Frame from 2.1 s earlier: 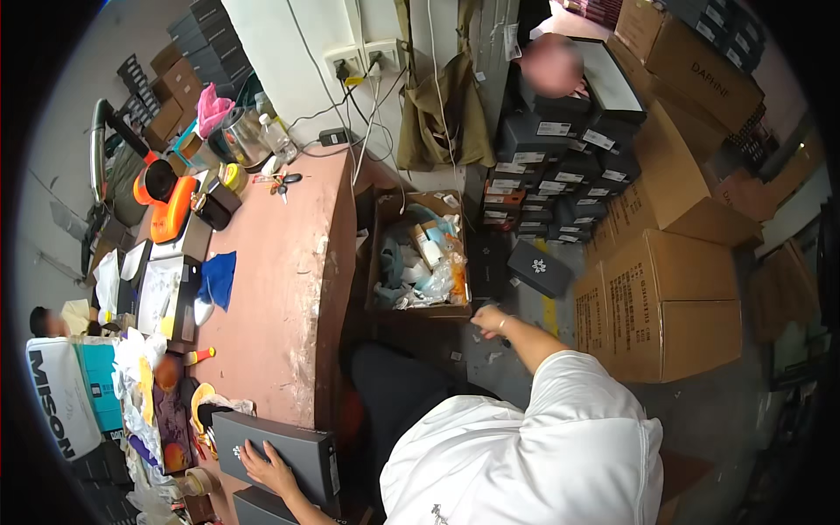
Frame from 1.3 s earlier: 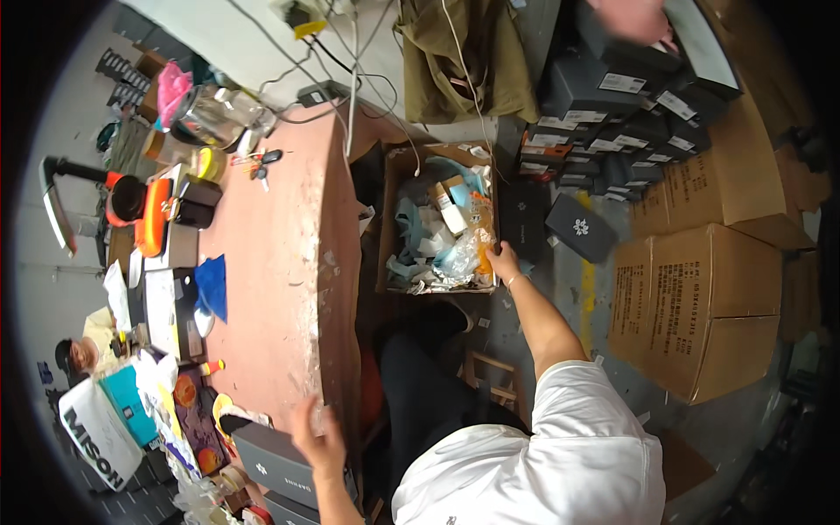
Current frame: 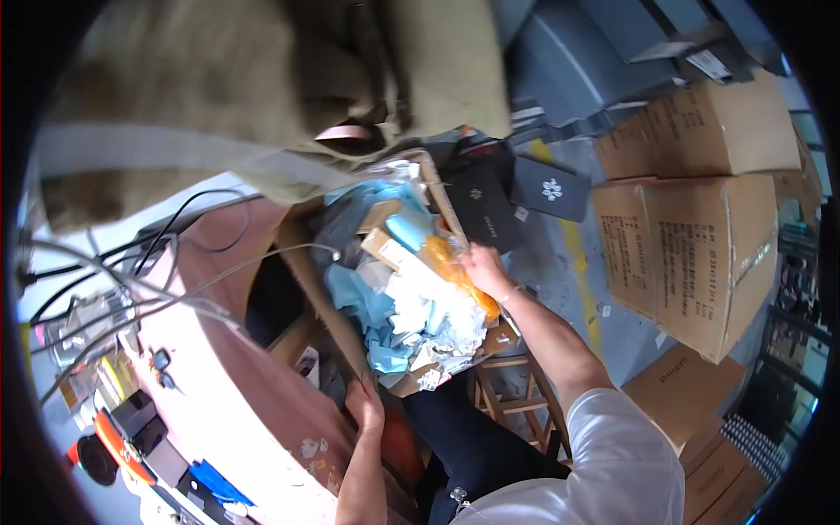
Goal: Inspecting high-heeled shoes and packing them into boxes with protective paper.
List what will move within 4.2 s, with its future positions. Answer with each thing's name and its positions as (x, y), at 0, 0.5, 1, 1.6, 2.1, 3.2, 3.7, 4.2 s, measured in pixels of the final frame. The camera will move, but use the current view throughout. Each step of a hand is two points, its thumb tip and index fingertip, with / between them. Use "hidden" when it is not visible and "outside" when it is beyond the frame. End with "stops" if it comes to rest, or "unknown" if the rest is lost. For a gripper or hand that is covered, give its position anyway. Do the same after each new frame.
cardboard box of scraps: (400, 276) (391, 290) (416, 457) stops
left hand: (365, 376)/(364, 383) (424, 430)/(409, 415) outside outside outside outside outside unknown
right hand: (461, 254)/(466, 256) (450, 229)/(452, 225) (471, 352)/(482, 354) outside outside outside unknown

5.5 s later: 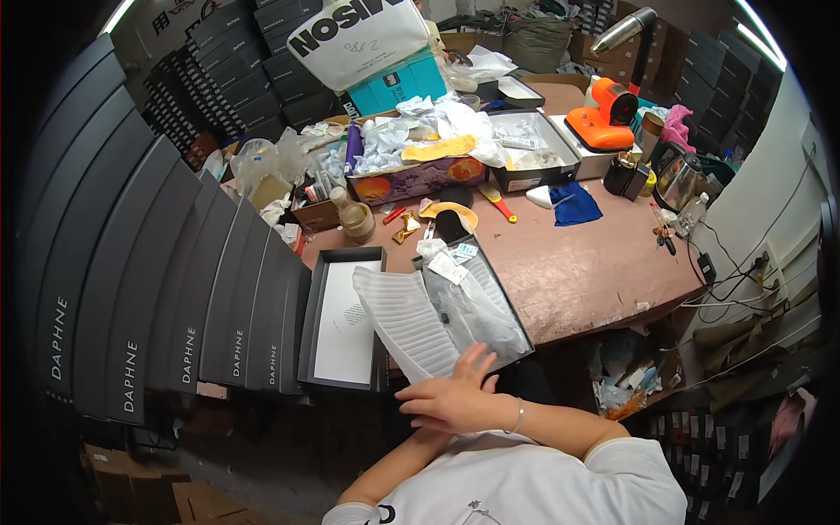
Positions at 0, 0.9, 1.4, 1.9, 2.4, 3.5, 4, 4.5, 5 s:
white ribbed foam sheet: (417, 322) (428, 332) (487, 300) (487, 300) (455, 316) (465, 308) (474, 298) (455, 336) (443, 333)
black high-heeled shoe: (472, 312) (460, 313) (453, 331) (556, 264) (567, 277) stops
black high-heeled shoe: hidden hidden hidden hidden hidden (490, 310) (490, 310) (503, 294) (488, 299)
white translucent shoe bag: (472, 308) (460, 308) (448, 328) (553, 254) (567, 271) stops
left hand: (494, 385)/(486, 353) (453, 345)/(434, 317) (397, 324)/(396, 303) (476, 269)/(465, 250) (476, 352)/(472, 331) (457, 354)/(432, 330) (461, 325)/(437, 304) (462, 324)/(460, 316) (464, 327)/(436, 303)
right hand: (419, 421)/(406, 406) (479, 329)/(478, 330) (468, 332)/(449, 326) (560, 287)/(569, 281) (496, 321)/(490, 308) (515, 280)/(521, 244) (536, 285)/(540, 268) (537, 292)/(531, 289) (532, 278)/(532, 265)

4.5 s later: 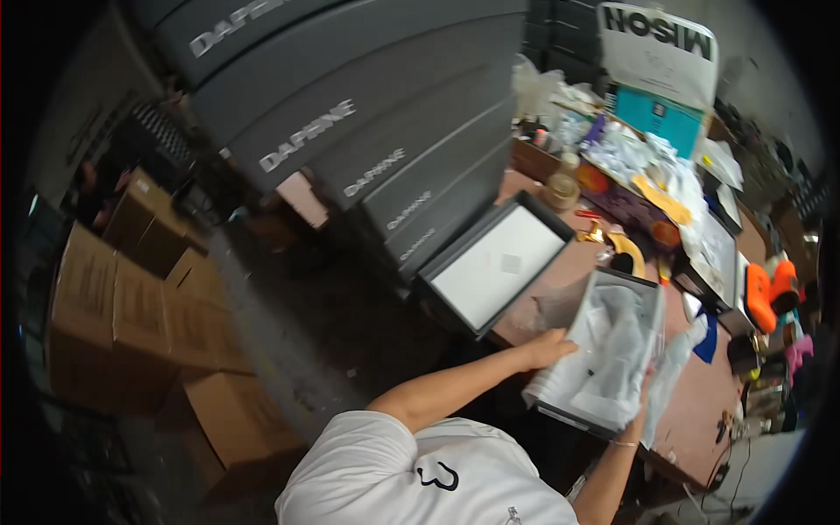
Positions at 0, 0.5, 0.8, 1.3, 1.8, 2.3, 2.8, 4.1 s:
gray shoebox base: (601, 352) (593, 338) stops
white ribbed foam sheet: (593, 354) (588, 347) (582, 340) (600, 330) stops
black high-heeled shoe: (614, 348) (600, 342) (588, 323) (605, 318) (622, 320) (604, 363) (623, 305) (543, 354)
white translucent shoe bag: (612, 348) (598, 345) (587, 327) (600, 342) (625, 327) (595, 347) (511, 201) (526, 239)
white toe insert: hidden hidden hidden hidden hidden hidden (624, 322) (542, 348)
left hand: (574, 344)/(572, 335) (570, 348)/(566, 310) (551, 376)/(544, 368) (585, 321)/(598, 328) (608, 337)/(613, 327) (580, 273)/(592, 270) (460, 255)/(460, 231) (527, 317)/(557, 344)
right hand: (632, 369)/(628, 362) (637, 355)/(643, 346) (590, 333)/(604, 306) (619, 324)/(634, 304) (630, 414)/(639, 394) (598, 404)/(635, 367) (630, 337)/(652, 329) (551, 359)/(562, 328)

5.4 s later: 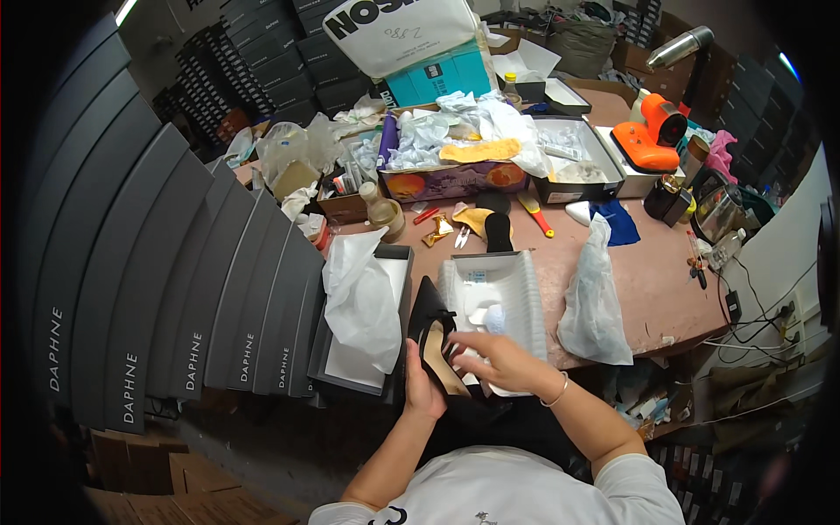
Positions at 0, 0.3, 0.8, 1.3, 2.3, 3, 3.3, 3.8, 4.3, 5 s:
black high-heeled shoe: (593, 302) (593, 302) (593, 302) (593, 302) (593, 302) (593, 302) (593, 302) (593, 302) (593, 302) (501, 296)
black high-heeled shoe: (444, 348) (461, 373) (467, 403) (453, 409) (453, 383) (471, 388) (445, 378) (446, 362) (481, 368) (489, 336)
white translucent shoe bag: (593, 295) (593, 295) (593, 295) (593, 295) (593, 295) (593, 295) (593, 295) (593, 295) (593, 295) (500, 296)
white toe insert: (492, 319) (492, 319) (492, 319) (492, 319) (444, 366) (442, 360) (442, 357) (449, 359) (476, 339) hidden
left hand: (411, 340)/(449, 332) (420, 369)/(455, 352) (432, 346)/(441, 333) (426, 347)/(441, 334) (449, 379)/(459, 369) (459, 378)/(473, 377) (422, 371)/(450, 369) (433, 369)/(445, 359) (468, 356)/(490, 359) (503, 361)/(483, 323)
right hand: (460, 361)/(460, 326) (429, 357)/(437, 351) (435, 410)/(436, 388) (466, 415)/(447, 412) (479, 339)/(478, 323) (457, 344)/(441, 312) (491, 318)/(492, 289) (455, 376)/(463, 362) (480, 348)/(494, 290) (518, 336)/(516, 326)

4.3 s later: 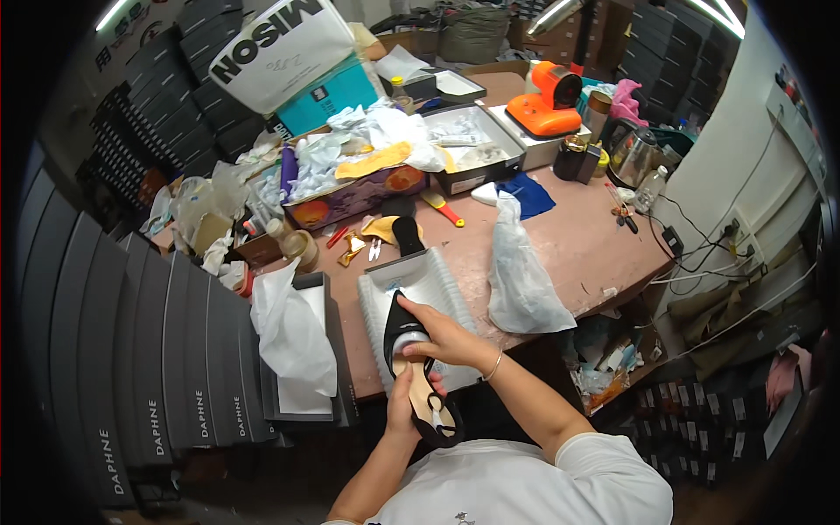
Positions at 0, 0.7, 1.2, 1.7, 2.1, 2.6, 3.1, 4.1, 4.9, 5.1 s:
black high-heeled shoe: (524, 276) (418, 296) (371, 318) (434, 302) (414, 301) (389, 385) (386, 375) (383, 382) (395, 386) (386, 387)
black high-heeled shoe: (420, 370) (414, 346) (409, 324) stops
white translucent shoe bag: (524, 269) (416, 296) (364, 364) (296, 338) (289, 322) (279, 326) stops
white toe insert: hidden hidden hidden hidden (446, 310) (374, 362) (371, 362) (426, 297) stops
small white toe pad: hidden hidden hidden hidden hidden hidden hidden (364, 355) (415, 269) (415, 269)
left hand: (404, 362)/(427, 359) (433, 359)/(405, 327) (329, 377)/(341, 355) (215, 362)/(231, 338) (298, 330)/(279, 307) (350, 367)/(395, 361) (343, 372)/(375, 357) (342, 363)/(374, 350) (335, 343)/(364, 341) (324, 340)/(345, 337)
right hand: (411, 352)/(409, 293) (441, 331)/(438, 322) (396, 409)/(376, 395) (435, 330)/(440, 301) (460, 326)/(455, 296) (400, 368)/(396, 357) (400, 368)/(393, 353) (384, 371)/(385, 367) (354, 395)/(359, 364) (341, 378)/(351, 376)

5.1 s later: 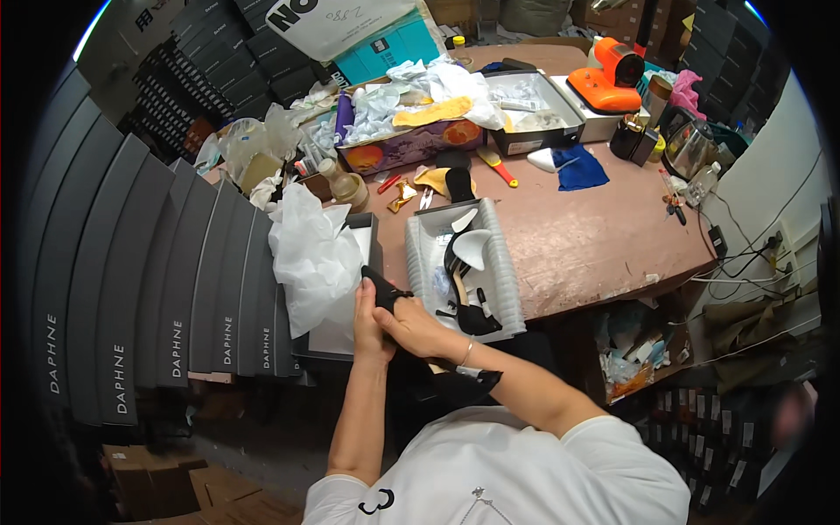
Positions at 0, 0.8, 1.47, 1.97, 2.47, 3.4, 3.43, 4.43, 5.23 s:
black high-heeled shoe: (417, 335) (438, 347) (429, 331) (428, 323) (438, 317) (427, 332) (430, 333) (440, 345) (442, 353)
white toe insert: (471, 248) (471, 248) (460, 220) (430, 332) (453, 356) (425, 355) (432, 359) (424, 317) (421, 337)
small white toe pad: (463, 219) (463, 219) (480, 206) hidden hidden hidden hidden hidden hidden
left hand: (362, 280)/(384, 280) (397, 293)/(405, 282) (408, 314)/(431, 308) (427, 321)/(422, 305) (444, 335)/(419, 304) (400, 335)/(436, 329) (403, 334)/(439, 329) (414, 341)/(449, 335) (409, 343)/(443, 335)
right hand: (374, 319)/(384, 320) (407, 359)/(421, 335) (469, 226)/(471, 214) (437, 329)/(438, 311) (398, 286)/(419, 294) (432, 363)/(432, 341) (435, 353)/(435, 337) (429, 330)/(432, 323) (431, 329)/(421, 314)

